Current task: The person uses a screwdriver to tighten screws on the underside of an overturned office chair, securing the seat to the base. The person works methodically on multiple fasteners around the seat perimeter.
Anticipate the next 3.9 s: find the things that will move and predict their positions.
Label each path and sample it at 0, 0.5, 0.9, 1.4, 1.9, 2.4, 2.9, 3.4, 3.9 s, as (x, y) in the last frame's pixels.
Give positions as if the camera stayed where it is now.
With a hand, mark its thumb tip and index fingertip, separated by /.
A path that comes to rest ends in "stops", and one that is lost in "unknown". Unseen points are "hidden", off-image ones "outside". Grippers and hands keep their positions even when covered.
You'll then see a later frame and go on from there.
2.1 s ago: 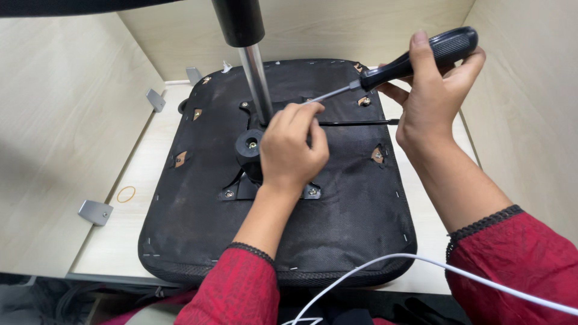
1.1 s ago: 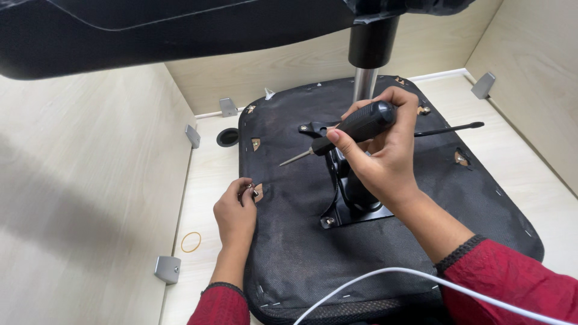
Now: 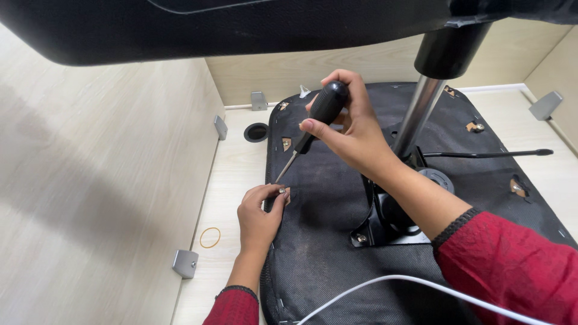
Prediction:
black-handled screwdriver: (311, 132) (322, 133) (324, 133) (332, 117) (329, 128) (324, 127) (320, 127) (319, 129) (298, 135)
right hand: (304, 124)/(322, 85) (316, 119)/(334, 78) (318, 120)/(339, 75) (335, 107)/(358, 68) (336, 113)/(349, 69) (329, 114)/(339, 72) (326, 112)/(334, 71) (326, 113)/(334, 70) (299, 126)/(298, 72)

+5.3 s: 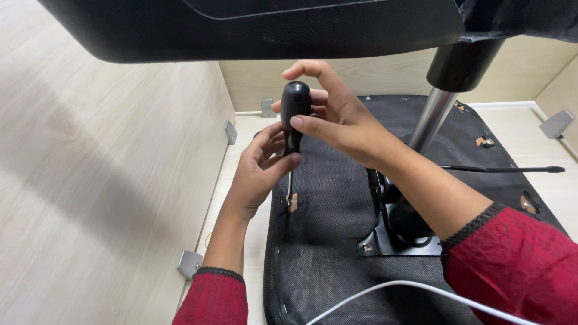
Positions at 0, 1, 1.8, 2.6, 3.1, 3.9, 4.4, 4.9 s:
black-handled screwdriver: (293, 137) (342, 126) (333, 138) (332, 142) (319, 141) (334, 137) (330, 136) (313, 134)
left hand: (297, 159)/(290, 127) (305, 197)/(290, 181) (299, 195)/(291, 195) (294, 197)/(287, 196) (298, 198)/(289, 193) (296, 195)/(291, 196) stops
right hand: (292, 124)/(291, 78) (352, 110)/(366, 72) (333, 118)/(367, 91) (322, 116)/(365, 96) (305, 118)/(345, 98) (323, 109)/(362, 91) (314, 113)/(351, 81) (305, 108)/(303, 87)

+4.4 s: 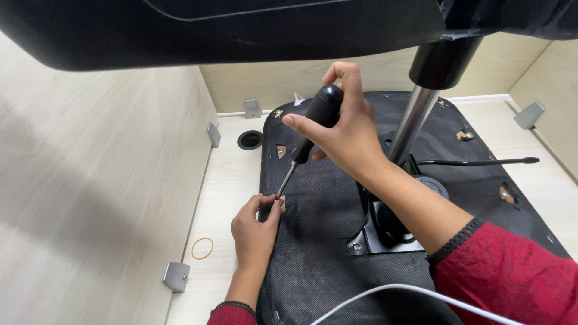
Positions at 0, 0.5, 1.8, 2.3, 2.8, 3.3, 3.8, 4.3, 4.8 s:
black-handled screwdriver: (309, 140) (291, 139) (277, 149) (277, 150) (272, 144) (262, 147) (268, 143) (264, 145) (264, 147)
left hand: (279, 200)/(276, 202) (276, 202)/(276, 200) (281, 200)/(278, 197) (295, 177)/(276, 165) (284, 169)/(273, 151) (268, 156)/(269, 148) (279, 160)/(272, 151) (275, 159)/(269, 152) (273, 162)/(266, 151)
right hand: (291, 117)/(327, 83) (279, 113)/(277, 91) (272, 165)/(265, 107) (256, 168)/(278, 122) (246, 146)/(252, 125) (259, 149)/(243, 94) (255, 151)/(241, 102) (258, 157)/(240, 97) (263, 158)/(242, 97)

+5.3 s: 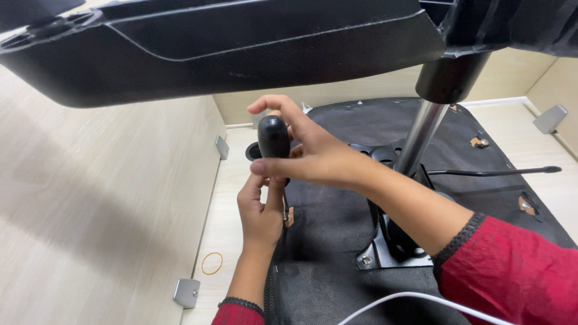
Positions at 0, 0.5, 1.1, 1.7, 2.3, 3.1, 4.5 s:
left hand: (280, 172)/(286, 177) (293, 174)/(279, 161) (295, 175)/(286, 165) (290, 181)/(279, 166) (280, 175)/(268, 164) (293, 181)/(280, 160) (295, 178)/(275, 168)
right hand: (255, 171)/(254, 114) (262, 170)/(263, 125) (269, 168)/(271, 127) (269, 171)/(262, 130) (270, 165)/(255, 128) (274, 175)/(255, 136) (272, 180)/(267, 132)

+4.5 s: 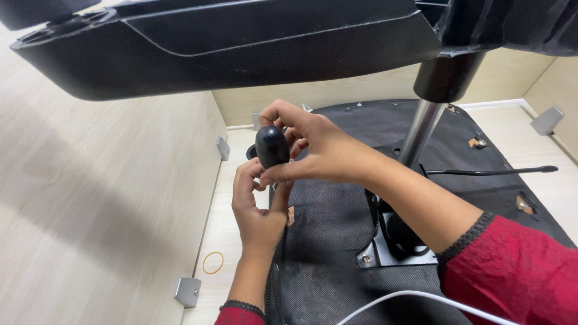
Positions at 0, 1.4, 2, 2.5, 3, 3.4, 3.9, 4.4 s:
black-handled screwdriver: (275, 164) (269, 167) (264, 160) (261, 162) (268, 163) (264, 160) stops
small silver screw: hidden (287, 214) (281, 215) (280, 216) (279, 217) stops
left hand: (292, 177)/(273, 168) (277, 176)/(262, 163) (275, 169)/(255, 160) (281, 167)/(260, 155) (274, 172)/(263, 157) (269, 168)/(253, 149) (273, 172)/(249, 153) (279, 175)/(261, 151)
right hand: (268, 179)/(264, 132) (263, 185)/(255, 132) (263, 176)/(254, 128) (259, 172)/(249, 130) (255, 174)/(257, 138) (257, 166)/(251, 124) (259, 168)/(246, 125) (256, 167)/(250, 126)

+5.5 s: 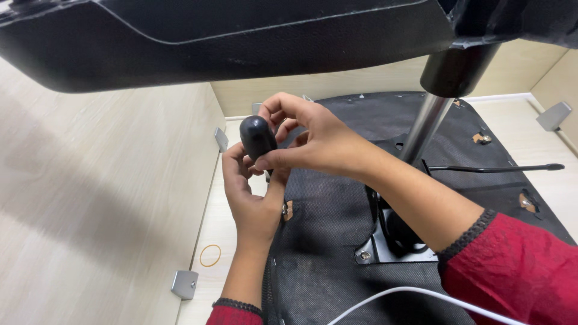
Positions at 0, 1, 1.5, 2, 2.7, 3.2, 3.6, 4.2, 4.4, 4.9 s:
black-handled screwdriver: (265, 156) (269, 154) (265, 157) (276, 153) (272, 154) (268, 152) (271, 156) (276, 156) stops
left hand: (285, 164)/(258, 147) (286, 160)/(259, 142) (285, 159)/(260, 146) (293, 158)/(267, 145) (293, 159)/(274, 140) (281, 160)/(272, 143) (285, 162)/(264, 147) (286, 162)/(269, 151) (281, 163)/(273, 150) (287, 164)/(266, 145)
right hand: (264, 167)/(258, 124) (266, 162)/(250, 113) (259, 165)/(247, 114) (265, 159)/(251, 121) (260, 162)/(256, 119) (268, 168)/(251, 109) (266, 166)/(261, 120) (266, 170)/(257, 128) (268, 168)/(259, 137) (273, 161)/(253, 124)

